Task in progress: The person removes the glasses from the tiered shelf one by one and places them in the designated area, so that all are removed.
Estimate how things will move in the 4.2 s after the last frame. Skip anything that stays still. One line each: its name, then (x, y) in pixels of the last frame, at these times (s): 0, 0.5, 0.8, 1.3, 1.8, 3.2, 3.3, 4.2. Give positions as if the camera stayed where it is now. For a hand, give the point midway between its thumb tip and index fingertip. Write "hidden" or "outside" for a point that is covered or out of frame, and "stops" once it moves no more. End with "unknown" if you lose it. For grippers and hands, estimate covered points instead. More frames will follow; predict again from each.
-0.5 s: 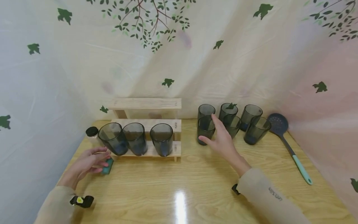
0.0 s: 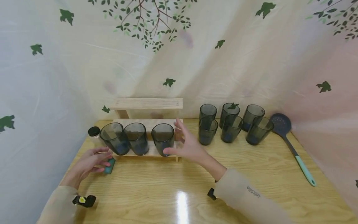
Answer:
dark gray glass: (163, 139) (163, 139) (163, 139) (170, 139) (219, 138) (268, 147) stops
right hand: (172, 133) (164, 137) (163, 137) (171, 137) (221, 135) (273, 143) (273, 143) (249, 122)

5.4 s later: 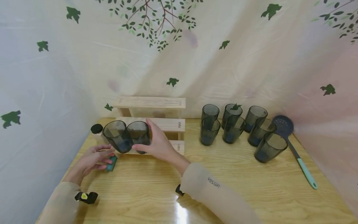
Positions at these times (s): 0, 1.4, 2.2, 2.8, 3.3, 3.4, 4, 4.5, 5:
dark gray glass: (139, 137) (184, 132) (238, 142) (238, 144) stops
right hand: (140, 132) (186, 126) (241, 136) (242, 139) (238, 137) (233, 135) (164, 128) (127, 129) (118, 131)

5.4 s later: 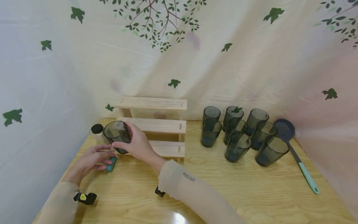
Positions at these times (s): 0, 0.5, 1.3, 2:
dark gray glass: (117, 137) (127, 137) (199, 143) (211, 148)
right hand: (117, 132) (129, 131) (203, 139) (215, 144)

